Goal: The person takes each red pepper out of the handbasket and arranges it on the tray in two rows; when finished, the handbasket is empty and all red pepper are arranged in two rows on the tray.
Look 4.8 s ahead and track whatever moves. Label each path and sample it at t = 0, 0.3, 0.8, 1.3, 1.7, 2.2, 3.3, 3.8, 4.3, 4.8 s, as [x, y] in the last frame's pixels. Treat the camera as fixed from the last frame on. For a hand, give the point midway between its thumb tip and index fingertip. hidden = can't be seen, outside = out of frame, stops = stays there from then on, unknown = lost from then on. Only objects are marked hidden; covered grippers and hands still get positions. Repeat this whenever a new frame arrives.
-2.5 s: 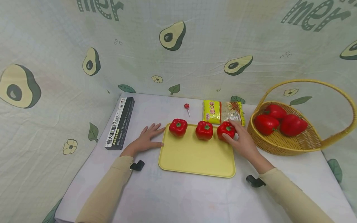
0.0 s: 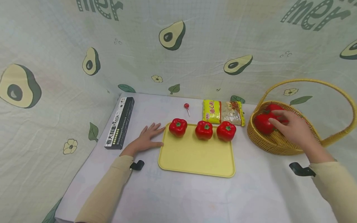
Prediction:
red bell pepper: [264, 124] [264, 124] [264, 124] [265, 124] [268, 125] [267, 123] [269, 123] [273, 122] [276, 123] [277, 124]

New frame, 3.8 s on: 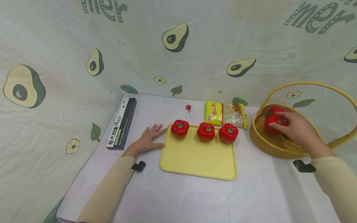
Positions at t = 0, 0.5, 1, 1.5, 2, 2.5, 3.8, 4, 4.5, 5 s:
red bell pepper: [276, 125] [279, 126] [280, 127] [278, 130] [266, 138] [249, 146] [211, 152] [205, 151] [193, 149] [183, 148]
right hand: [277, 120] [280, 121] [282, 121] [277, 125] [265, 135] [246, 145] [207, 152] [201, 152] [188, 151] [178, 149]

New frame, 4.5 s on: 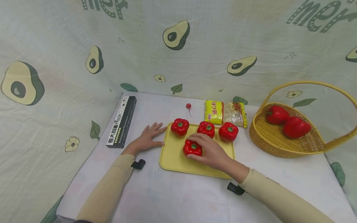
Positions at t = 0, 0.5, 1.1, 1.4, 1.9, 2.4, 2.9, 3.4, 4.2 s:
red bell pepper: [193, 148] [183, 146] [177, 148] stops
right hand: [188, 150] [178, 147] [171, 149] [170, 148] [172, 148] [175, 149] [184, 147] [196, 146] [221, 139]

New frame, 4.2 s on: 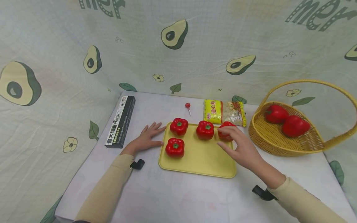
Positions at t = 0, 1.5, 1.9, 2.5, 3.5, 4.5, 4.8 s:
right hand: [220, 139] [269, 121] [280, 118] [296, 112] [302, 112] [298, 118] [295, 120]

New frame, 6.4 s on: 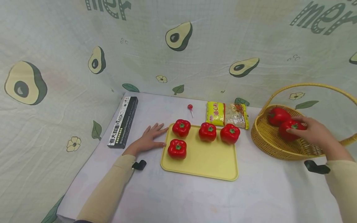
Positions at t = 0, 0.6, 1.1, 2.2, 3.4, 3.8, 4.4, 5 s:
red bell pepper: [292, 130] [291, 130] [288, 130] [282, 134] [253, 147] [244, 150] [226, 152] [214, 152]
right hand: [297, 124] [298, 125] [295, 125] [286, 132] [256, 146] [245, 149] [226, 152] [213, 153]

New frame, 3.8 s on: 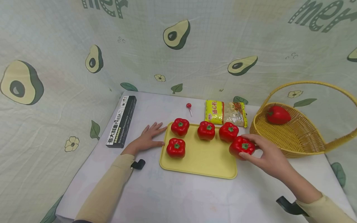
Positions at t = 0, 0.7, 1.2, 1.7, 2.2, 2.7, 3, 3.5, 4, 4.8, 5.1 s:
red bell pepper: [242, 148] [224, 151] [212, 150] [206, 151] stops
right hand: [244, 148] [224, 151] [212, 151] [205, 152] [203, 150] [205, 150] [209, 150] [216, 150] [225, 148] [244, 141] [251, 137]

